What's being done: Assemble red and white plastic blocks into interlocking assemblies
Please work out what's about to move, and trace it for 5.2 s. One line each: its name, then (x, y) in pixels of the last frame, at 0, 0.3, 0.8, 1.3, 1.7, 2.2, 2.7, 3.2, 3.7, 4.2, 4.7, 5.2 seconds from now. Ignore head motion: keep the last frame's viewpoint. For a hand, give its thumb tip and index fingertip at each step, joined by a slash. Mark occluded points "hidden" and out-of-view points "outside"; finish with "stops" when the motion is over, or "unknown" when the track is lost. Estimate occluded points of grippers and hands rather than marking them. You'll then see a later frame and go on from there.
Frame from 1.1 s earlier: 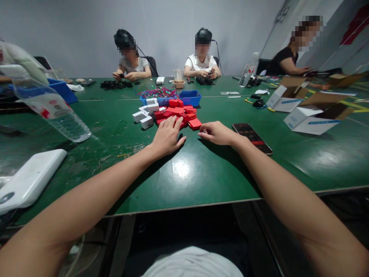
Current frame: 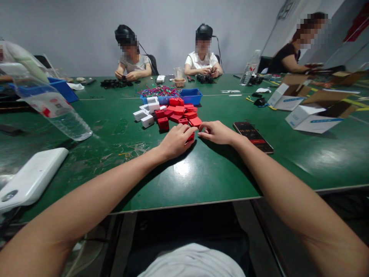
white U-shaped plastic block: (144, 118) (144, 118) (144, 118) (141, 116) (136, 127) (183, 140) (192, 131) (194, 131) (195, 128) (196, 128) (198, 123) (196, 123)
red plastic block: (188, 133) (182, 128) (174, 125) stops
left hand: (193, 139)/(196, 130) (185, 134)/(185, 125) (171, 114)/(168, 108) (155, 120)/(151, 117) (157, 128)/(153, 126) (201, 153)/(198, 147) (196, 144)/(195, 135) (196, 143)/(197, 134) (196, 140)/(197, 137) (199, 141)/(196, 132) (202, 138)/(191, 133) (202, 138)/(190, 125)
right hand: (199, 135)/(200, 134) (199, 135)/(200, 134) (199, 135)/(200, 134) (199, 135)/(200, 133) (199, 136)/(200, 134) (200, 135)/(200, 133) (200, 133)/(200, 134) (193, 129)/(200, 137) (193, 130)/(199, 137) (195, 129)/(199, 129) (196, 121)/(201, 122) (193, 122)/(200, 123)

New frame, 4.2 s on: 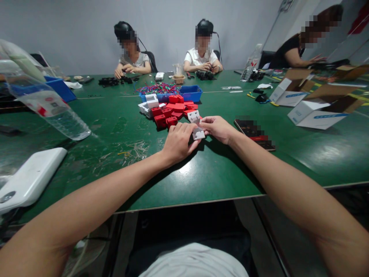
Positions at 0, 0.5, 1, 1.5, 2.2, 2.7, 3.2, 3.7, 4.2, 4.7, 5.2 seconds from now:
left hand: (199, 139)/(196, 130) (202, 136)/(190, 130) (202, 135)/(189, 122) (194, 131)/(188, 121) (186, 130)/(185, 123) (186, 126)/(182, 123) (183, 116)/(181, 125) (192, 125)/(185, 119) (195, 127)/(182, 118) (203, 138)/(193, 120) (201, 139)/(194, 121)
right hand: (195, 126)/(199, 126) (196, 118)/(201, 118) (193, 119)/(200, 119) (193, 123)/(200, 115) (201, 135)/(199, 129) (194, 129)/(197, 126) (194, 118)/(195, 126) (195, 114)/(196, 123) (192, 137)/(194, 126) (192, 144)/(190, 135) (192, 143)/(189, 135)

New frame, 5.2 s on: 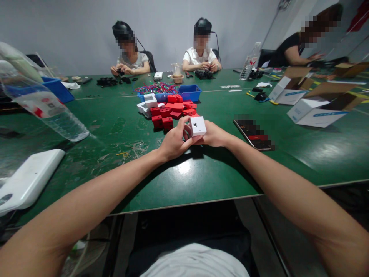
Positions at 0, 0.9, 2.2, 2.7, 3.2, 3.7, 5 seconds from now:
white U-shaped plastic block: (197, 127) (190, 127) (192, 137) (189, 136) (186, 127) stops
left hand: (199, 138)/(192, 120) (198, 134)/(187, 121) (200, 146)/(188, 133) (192, 147)/(184, 134) (185, 132)/(177, 125) (186, 135)/(178, 127) (186, 134)/(181, 129)
right hand: (191, 143)/(187, 135) (191, 147)/(185, 136) (203, 144)/(191, 133) (202, 145)/(194, 133) (194, 135)/(198, 130) (195, 135)/(197, 126) (193, 134)/(195, 127)

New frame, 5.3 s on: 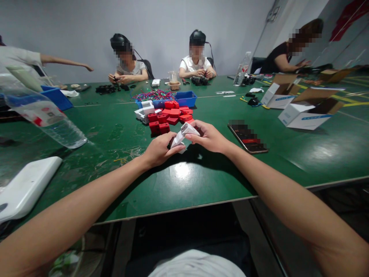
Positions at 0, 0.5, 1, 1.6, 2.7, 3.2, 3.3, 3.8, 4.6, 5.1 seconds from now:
left hand: (185, 147)/(179, 140) (185, 148)/(178, 140) (184, 146)/(178, 137) (182, 140)/(178, 136) (183, 142)/(177, 133) (183, 146)/(176, 126) (182, 145)/(177, 128) (181, 144)/(176, 133) stops
right hand: (185, 137)/(188, 134) (187, 143)/(189, 133) (191, 144)/(189, 134) (190, 146)/(185, 130) (186, 152)/(189, 141) (186, 150)/(187, 134) (186, 148)/(187, 133) (187, 133)/(190, 127) (188, 132)/(189, 130) (187, 144)/(190, 138)

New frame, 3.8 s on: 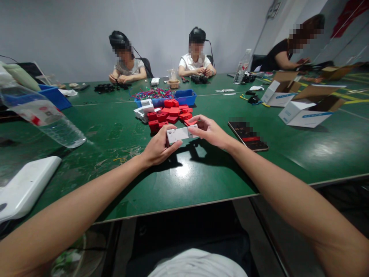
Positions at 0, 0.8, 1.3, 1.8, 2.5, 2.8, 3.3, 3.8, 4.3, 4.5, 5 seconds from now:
white U-shaped plastic block: (182, 134) (183, 134) (182, 134) (182, 131) (184, 134) (182, 135) (181, 134) (185, 141) (186, 143) stops
left hand: (181, 142)/(176, 131) (180, 142)/(176, 133) (181, 141)/(175, 131) (182, 141)/(173, 137) (183, 147)/(180, 139) (183, 146)/(180, 136) (175, 131)/(178, 127) (176, 126)/(178, 143) (188, 152)/(185, 135) (188, 153)/(185, 135) (189, 156)/(187, 132)
right hand: (188, 130)/(190, 125) (188, 129)/(189, 128) (187, 142)/(190, 136) (187, 136)/(189, 129) (185, 141)/(185, 127) (185, 142)/(183, 130) (183, 141)/(183, 124) (185, 138)/(185, 129) (185, 138)/(184, 130) (185, 138)/(183, 130) (185, 139)/(186, 133)

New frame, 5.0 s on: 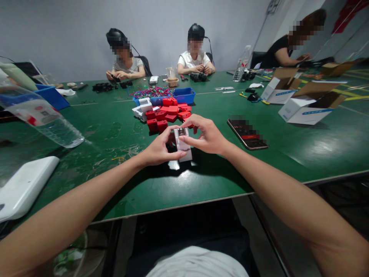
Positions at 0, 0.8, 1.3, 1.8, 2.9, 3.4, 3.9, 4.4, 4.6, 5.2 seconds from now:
white U-shaped plastic block: (183, 144) (183, 144) (183, 141) (181, 139) (183, 132) (184, 132) (183, 131) (181, 131) stops
left hand: (186, 155)/(184, 131) (186, 155)/(184, 131) (186, 150)/(181, 134) (183, 139)/(174, 134) (182, 138)/(175, 136) (182, 136)/(174, 139) (181, 138)/(176, 136) (179, 140)/(176, 134) (179, 140)/(177, 135) (179, 140)/(174, 138)
right hand: (181, 138)/(182, 132) (181, 138)/(183, 132) (180, 140)/(175, 128) (183, 130)/(189, 142) (185, 136)/(184, 127) (188, 147)/(187, 131) (191, 140)/(189, 128) (186, 143)/(185, 127) (185, 146)/(184, 127) (182, 148)/(181, 128)

